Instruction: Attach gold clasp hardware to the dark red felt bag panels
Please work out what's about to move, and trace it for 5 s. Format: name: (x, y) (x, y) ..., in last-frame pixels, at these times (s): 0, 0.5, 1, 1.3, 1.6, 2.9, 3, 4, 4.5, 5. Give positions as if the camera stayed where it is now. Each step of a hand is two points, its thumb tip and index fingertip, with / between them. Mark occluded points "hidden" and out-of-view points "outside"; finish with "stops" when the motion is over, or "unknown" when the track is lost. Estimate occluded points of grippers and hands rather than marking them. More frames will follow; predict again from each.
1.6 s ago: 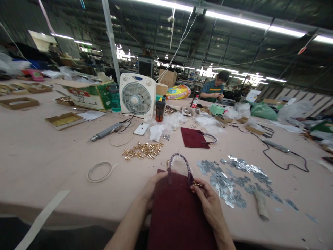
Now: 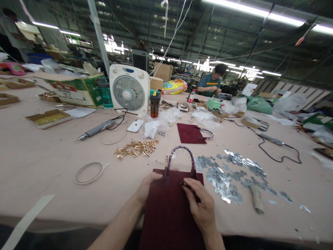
dark red felt bag panel with handle and beige backing: (173, 208) (173, 209) (173, 207) (172, 209) (173, 209) (177, 211) (178, 209) (173, 203) (177, 197) (173, 203)
gold turn-lock clasp: (184, 183) (183, 182) (178, 182) (175, 183) (176, 185) hidden hidden hidden hidden hidden
left hand: (163, 176)/(177, 171) (164, 174)/(176, 171) (164, 175)/(175, 171) (165, 176)/(176, 172) (165, 175)/(175, 172) (166, 177)/(174, 181) (166, 177)/(172, 181) (164, 177)/(171, 175) (165, 191)/(161, 183) (160, 177)/(161, 177)
right hand: (188, 189)/(184, 182) (187, 188)/(184, 180) (185, 188)/(179, 179) (184, 188)/(177, 180) (182, 187)/(177, 179) (179, 184)/(175, 179) (179, 183)/(176, 178) (181, 195)/(174, 181) unknown

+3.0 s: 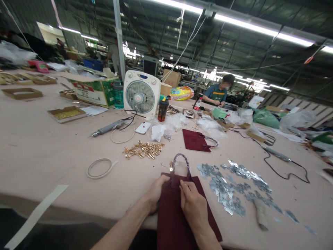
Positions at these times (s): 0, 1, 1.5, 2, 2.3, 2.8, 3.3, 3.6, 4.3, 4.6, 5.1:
dark red felt bag panel with handle and beige backing: (184, 211) (180, 205) (183, 200) (180, 205) (178, 203) (178, 203) (178, 203) (178, 203) (179, 194) stops
gold pronged strap loop: hidden hidden hidden hidden hidden hidden hidden (151, 138) (170, 178) (166, 179) (166, 176)
left hand: (172, 180)/(178, 184) (171, 179)/(177, 178) (171, 193)/(167, 185) (167, 179)/(168, 180) (167, 180)/(168, 183) unknown
right hand: (184, 187)/(181, 182) (185, 200)/(179, 185) unknown

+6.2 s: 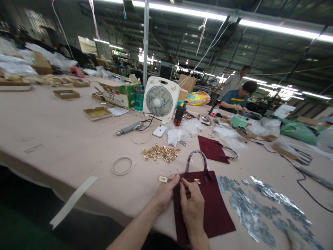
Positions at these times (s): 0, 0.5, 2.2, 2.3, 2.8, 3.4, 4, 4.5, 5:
dark red felt bag panel with handle and beige backing: (202, 204) (197, 197) (226, 186) (226, 186) (216, 201) (201, 222) (195, 226) (196, 226) (192, 224)
gold pronged strap loop: (182, 181) (179, 184) hidden hidden hidden (179, 190) (179, 190) hidden hidden
gold pronged strap loop: hidden hidden hidden hidden hidden (207, 198) (231, 205) (224, 205) (220, 204)

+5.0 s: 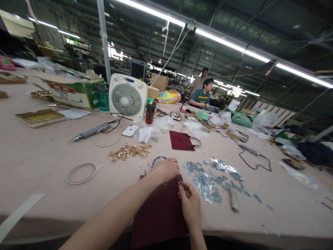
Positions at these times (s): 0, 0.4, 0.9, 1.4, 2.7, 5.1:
dark red felt bag panel with handle and beige backing: (160, 208) (159, 207) (159, 207) (163, 206) (161, 204) (171, 188)
gold pronged strap loop: (180, 183) (176, 184) (179, 181) (182, 178) (177, 176) hidden
left hand: (176, 176)/(175, 178) (178, 177)/(179, 177) (192, 168)/(194, 170) (177, 190)/(171, 175) (178, 187)/(170, 176) unknown
right hand: (180, 186)/(180, 184) (177, 186)/(176, 184) (180, 183)/(179, 181) (182, 180)/(182, 179) (179, 179)/(179, 176) (198, 181)/(190, 172)

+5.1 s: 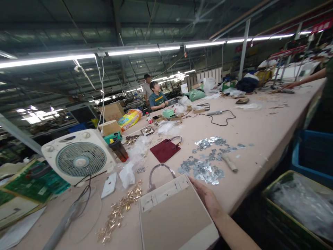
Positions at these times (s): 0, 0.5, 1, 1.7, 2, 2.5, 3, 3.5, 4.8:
dark red felt bag panel with handle and beige backing: (174, 217) (178, 223) (173, 232) (175, 238) (175, 232) (170, 235) stops
right hand: (193, 182)/(184, 178) (195, 184)/(193, 176) (185, 190)/(186, 186) (181, 193)/(178, 194) (181, 194)/(176, 195) (182, 196)/(176, 195) (186, 195)/(179, 188) (188, 193)/(182, 184) (201, 171)/(200, 168)

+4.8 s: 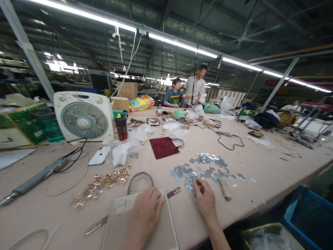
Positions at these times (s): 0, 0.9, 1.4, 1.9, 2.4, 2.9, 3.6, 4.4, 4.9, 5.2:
silver backing plate: hidden (178, 178) (159, 197) (157, 199) (156, 201) (160, 200) stops
silver backing plate: hidden hidden hidden hidden hidden hidden hidden hidden (182, 175) (168, 181)
left hand: (162, 199)/(161, 200) (164, 206)/(160, 192) (166, 205)/(160, 193) (164, 203)/(160, 192) (164, 203)/(160, 192) (163, 202)/(161, 190) (163, 203)/(161, 190) (128, 211)/(127, 191) (132, 217)/(126, 200) (134, 222)/(126, 209)
right hand: (196, 183)/(195, 180) (178, 179)/(177, 177) (164, 195)/(164, 196) (161, 195)/(160, 196) (161, 194)/(161, 193) (194, 178)/(195, 173) (178, 180)/(178, 176) (178, 181)/(179, 183) (182, 178)/(182, 174) (168, 181)/(170, 176)

